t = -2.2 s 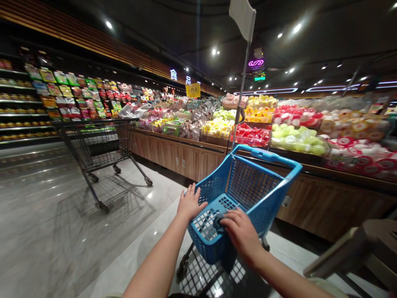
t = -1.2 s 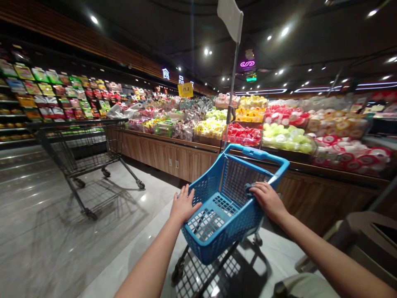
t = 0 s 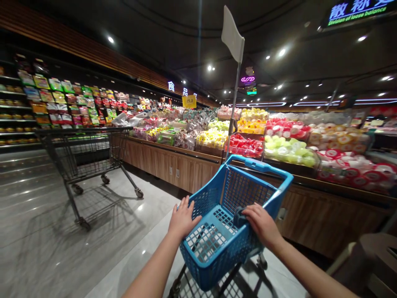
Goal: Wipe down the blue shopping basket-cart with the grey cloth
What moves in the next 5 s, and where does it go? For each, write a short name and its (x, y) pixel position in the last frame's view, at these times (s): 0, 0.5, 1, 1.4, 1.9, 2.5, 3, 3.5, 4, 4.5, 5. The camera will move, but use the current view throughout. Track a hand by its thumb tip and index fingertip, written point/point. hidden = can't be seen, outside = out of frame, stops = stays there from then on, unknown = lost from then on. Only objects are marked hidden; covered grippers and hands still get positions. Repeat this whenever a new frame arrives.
grey cloth: (243, 222) (250, 229) (242, 227) (243, 231) (243, 221) (216, 250) (241, 219) (217, 253) (251, 213) (236, 236) (262, 209)
right hand: (248, 217)/(243, 214) (251, 216)/(247, 212) (243, 219)/(239, 218) (246, 221)/(242, 217) (245, 217)/(242, 215) (219, 245)/(215, 241) (244, 216)/(241, 214) (222, 247)/(217, 239) (253, 207)/(250, 204) (236, 229)/(232, 224) (260, 202)/(257, 199)

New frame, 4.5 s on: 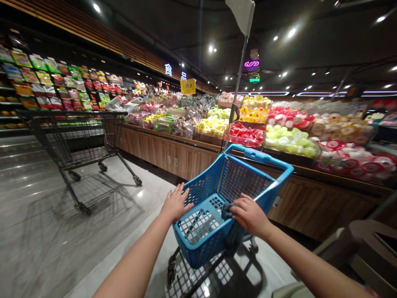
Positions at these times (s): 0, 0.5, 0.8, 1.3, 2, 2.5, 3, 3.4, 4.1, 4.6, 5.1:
blue shopping basket-cart: (225, 207) (225, 207) (224, 207) (222, 209) (222, 207) (217, 206) (217, 205) (217, 207) (214, 205) stops
grey cloth: (232, 222) (259, 197) (237, 218) (262, 201) (259, 187) (219, 219) (270, 192) (271, 195) (254, 204) (276, 199) (258, 209)
left hand: (192, 204)/(189, 189) (193, 202)/(190, 189) (191, 202)/(187, 188) (188, 203)/(186, 189) (210, 229)/(206, 206) (195, 219)/(188, 201) (186, 216)/(182, 203) (192, 213)/(186, 198) (201, 203)/(193, 190) (204, 203)/(196, 190) (200, 205)/(193, 191)
right hand: (233, 216)/(229, 211) (258, 190)/(254, 188) (236, 208)/(233, 205) (262, 192)/(258, 188) (259, 187)/(260, 183) (222, 213)/(216, 207) (271, 182)/(264, 177) (263, 183)/(259, 180) (259, 191)/(249, 187) (268, 186)/(262, 181) (265, 194)/(255, 185)

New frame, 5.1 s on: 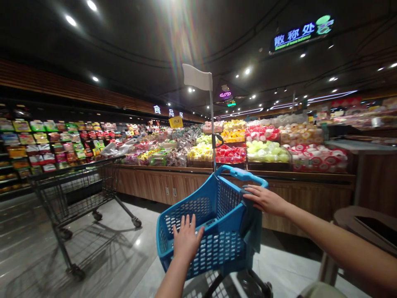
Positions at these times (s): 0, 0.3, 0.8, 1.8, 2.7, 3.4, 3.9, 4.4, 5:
blue shopping basket-cart: (211, 223) (212, 222) (210, 222) (205, 228) (186, 231) (184, 234) (178, 234) (179, 234) (173, 231)
grey cloth: (251, 219) (260, 203) (244, 221) (252, 222) (240, 242) (236, 240) (230, 238) (229, 189) (226, 219)
left hand: (201, 227)/(194, 215) (202, 226)/(195, 215) (202, 227)/(194, 216) (193, 230)/(186, 216) (221, 219)/(217, 205) (212, 216)/(209, 207) (212, 214)/(207, 199) (213, 216)/(212, 203) (211, 214)/(202, 197)
right hand: (253, 203)/(244, 196) (257, 195)/(248, 192) (245, 207)/(237, 202) (250, 201)/(243, 199) (239, 213)/(229, 211) (235, 226)/(228, 213) (232, 226)/(223, 224) (228, 180)/(221, 179) (222, 206)/(214, 204)

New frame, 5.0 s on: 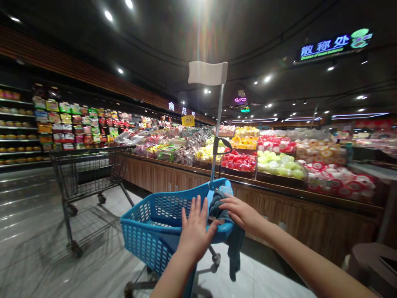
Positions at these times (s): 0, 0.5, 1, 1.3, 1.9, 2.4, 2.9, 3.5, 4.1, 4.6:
blue shopping basket-cart: (175, 230) (177, 230) (175, 220) (175, 217) (179, 220) (176, 225) (180, 220) stops
grey cloth: (231, 228) (233, 204) (208, 235) (209, 219) (209, 210) (193, 245) (221, 214) (219, 221) (196, 235) (213, 211)
left hand: (216, 221)/(208, 201) (226, 229)/(218, 205) (202, 219)/(194, 197) (199, 218)/(195, 203) (178, 218)/(176, 198) (177, 232)/(172, 195) (183, 230)/(179, 195) unknown
right hand: (229, 214)/(219, 210) (226, 188)/(219, 182) (207, 221)/(201, 205) (204, 192)/(200, 187) (210, 193)/(205, 189) (192, 223)/(185, 209) (216, 205)/(208, 199) (219, 198)/(212, 193) (191, 216)/(189, 203) (209, 189)/(206, 193)

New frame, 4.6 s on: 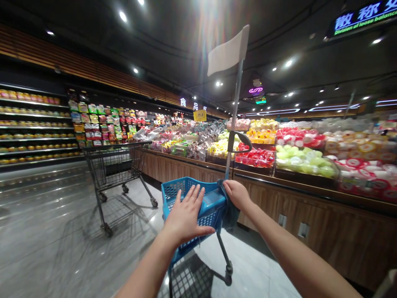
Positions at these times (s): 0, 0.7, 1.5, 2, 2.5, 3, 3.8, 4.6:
blue shopping basket-cart: (195, 212) (193, 211) (192, 213) (192, 212) (190, 214) (189, 213) (185, 217) (191, 216)
grey cloth: (228, 207) (224, 210) (221, 165) (212, 197) (212, 196) (201, 203) (221, 199) (223, 204)
right hand: (224, 185)/(221, 189) (217, 199)/(216, 186) (221, 153)/(213, 143) (213, 205)/(207, 192) (212, 203)/(209, 189) (203, 212)/(196, 205) (223, 201)/(219, 198) (224, 213)/(219, 202)

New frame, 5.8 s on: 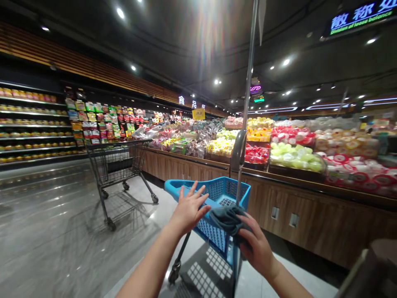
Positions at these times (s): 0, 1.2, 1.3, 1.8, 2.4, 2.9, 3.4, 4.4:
grey cloth: (228, 220) (232, 198) (231, 201) (233, 208) (230, 223) (240, 215) (241, 218) (242, 197)
left hand: (210, 207)/(210, 195) (220, 219)/(217, 197) (221, 218)/(218, 196) (220, 219)/(217, 197) (206, 200)/(202, 189) (208, 200)/(204, 188) (212, 200)/(208, 189) (215, 201)/(210, 189)
right hand: (241, 239)/(234, 231) (229, 196)/(229, 179) (233, 197)/(228, 182) (234, 204)/(226, 202) (239, 208)/(229, 208) (241, 197)/(230, 196) (238, 195)/(229, 191) (246, 177)/(234, 176)

